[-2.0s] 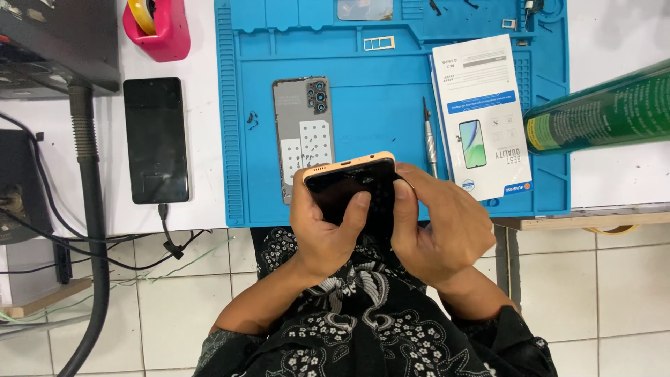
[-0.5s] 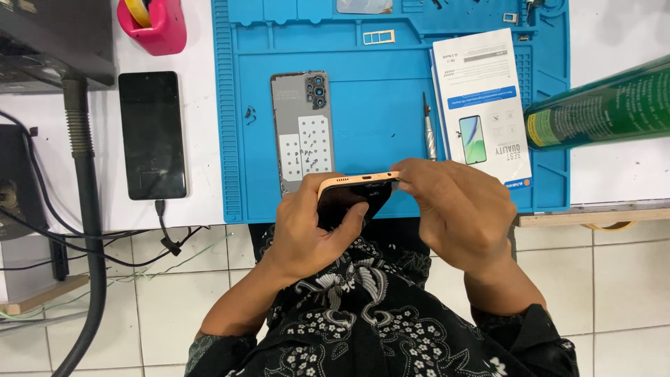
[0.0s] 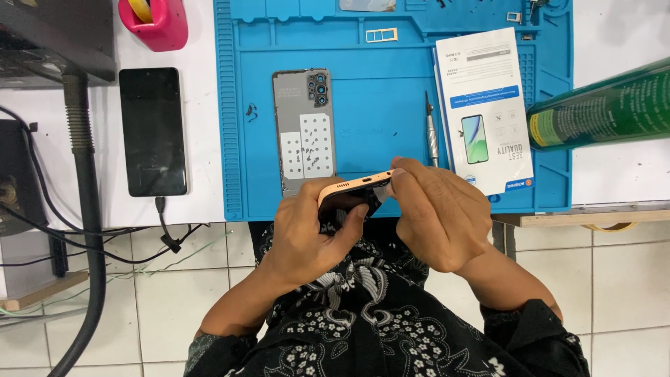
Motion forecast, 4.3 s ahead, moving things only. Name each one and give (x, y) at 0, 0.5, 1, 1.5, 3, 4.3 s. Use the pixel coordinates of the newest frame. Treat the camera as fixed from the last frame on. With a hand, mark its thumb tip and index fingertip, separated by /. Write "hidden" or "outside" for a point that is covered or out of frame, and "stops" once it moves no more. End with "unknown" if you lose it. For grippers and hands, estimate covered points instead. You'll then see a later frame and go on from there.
peach-framed smartphone with open back: (354, 199) (361, 203) (369, 197) (366, 200) (373, 185) (328, 121)
left hand: (364, 202)/(354, 185) (369, 220)/(350, 188) (378, 217)/(376, 179) (353, 213)/(330, 206) (340, 190)/(340, 200) (293, 95)/(280, 70)
right hand: (400, 175)/(389, 175) (420, 187)/(409, 178) (390, 172)/(380, 171) (386, 182)/(378, 180) (392, 175)/(385, 172) (392, 185)/(382, 179)

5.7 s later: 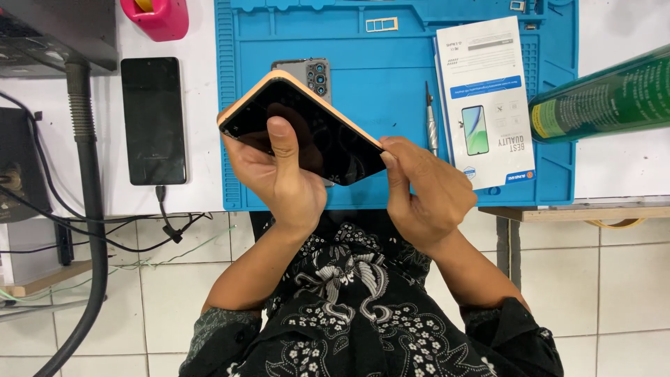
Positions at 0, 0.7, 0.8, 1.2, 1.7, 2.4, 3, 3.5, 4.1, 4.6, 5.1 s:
peach-framed smartphone with open back: (304, 129) (298, 139) (296, 140) (296, 139) (308, 138) (319, 147) (310, 151) (312, 154) (325, 160) (337, 169) (348, 183)
left hand: (276, 119)/(252, 102) (270, 138)/(246, 119) (265, 139)/(246, 122) (262, 134)/(242, 114) (265, 122)/(262, 107) (287, 128)/(279, 115) (289, 149)/(274, 131) (282, 149)/(275, 137) (283, 120)/(288, 113) (319, 120)/(312, 115) (347, 139)/(336, 132)
right hand: (390, 151)/(390, 144) (379, 157)/(380, 147) (379, 158)/(378, 149) (375, 154)/(376, 151) (398, 194)/(394, 180) (385, 156)/(376, 150) (375, 151)/(373, 145) (374, 156)/(372, 149) (391, 128)/(386, 115) (379, 171)/(370, 156) (387, 171)/(385, 121)

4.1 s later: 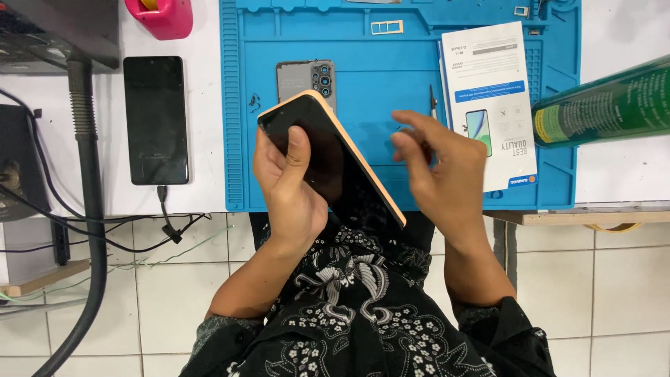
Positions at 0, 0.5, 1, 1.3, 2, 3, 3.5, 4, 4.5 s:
peach-framed smartphone with open back: (332, 163) (343, 173) (354, 186) (359, 194) (364, 196) (374, 144) (439, 146) (430, 153) (415, 156)
left hand: (291, 123)/(295, 116) (327, 124)/(318, 118) (354, 143)/(342, 135) (362, 156)/(351, 146) (364, 162)/(358, 152) (381, 140)/(369, 85) (434, 249)/(428, 194) (425, 250)/(415, 216) (422, 254)/(409, 224)
right hand: (396, 132)/(392, 118) (385, 174)/(376, 160) (393, 175)/(392, 125) (401, 176)/(394, 137) (405, 170)/(401, 146) (341, 219)/(404, 122) (437, 198)/(407, 100) (430, 199)/(399, 105) (422, 191)/(392, 101)

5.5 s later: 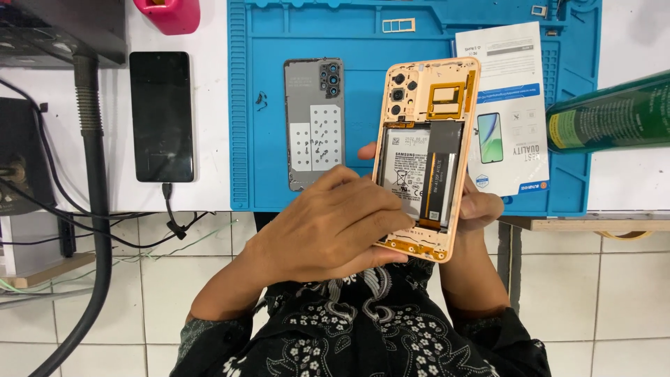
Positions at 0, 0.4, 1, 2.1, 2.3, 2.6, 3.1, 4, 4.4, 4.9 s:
peach-framed smartphone with open back: (425, 159) (422, 133) (414, 131) (401, 133) (398, 134) (397, 131) (401, 128) (387, 137) (372, 152) (375, 158)
left hand: (408, 254)/(405, 221) (392, 203)/(397, 162) (367, 141)/(386, 116) (345, 147)/(360, 136) (342, 151)/(356, 140) (343, 151)/(353, 130) (351, 147)/(348, 140) (320, 164)/(354, 129) (311, 179)/(345, 143) (311, 168)/(333, 160)
right hand: (441, 197)/(410, 108) (390, 199)/(447, 87) (388, 182)/(452, 111) (378, 167)/(426, 126) (382, 165)/(419, 130) (399, 159)/(423, 122) (399, 151)/(428, 121) (411, 163)/(401, 121) (411, 164)/(378, 138) (417, 161)/(372, 146)

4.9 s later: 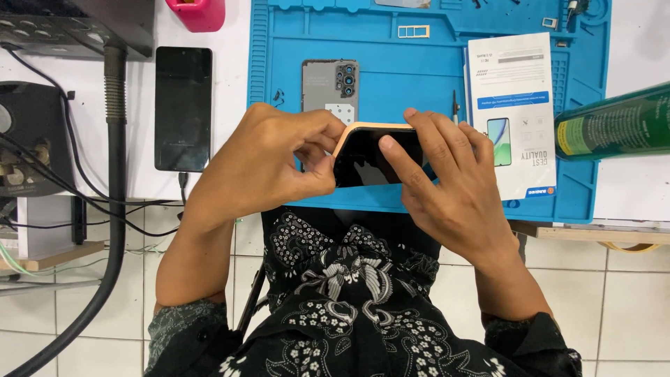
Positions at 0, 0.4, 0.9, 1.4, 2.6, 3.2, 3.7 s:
peach-framed smartphone with open back: (387, 155) (388, 159) (388, 158) (395, 162) (381, 179) (380, 178) (418, 145)
left hand: (326, 161)/(347, 154) (340, 153)/(324, 168) (341, 146)/(315, 171) (321, 157)/(359, 128) (303, 193)/(304, 194) (310, 197)/(281, 198) (339, 159)/(347, 76)
right hand: (426, 162)/(385, 143) (416, 159)/(380, 147) (408, 160)/(379, 149) (402, 166)/(377, 159) (386, 176)/(341, 185) (378, 186)/(333, 191) (392, 226)/(422, 112)

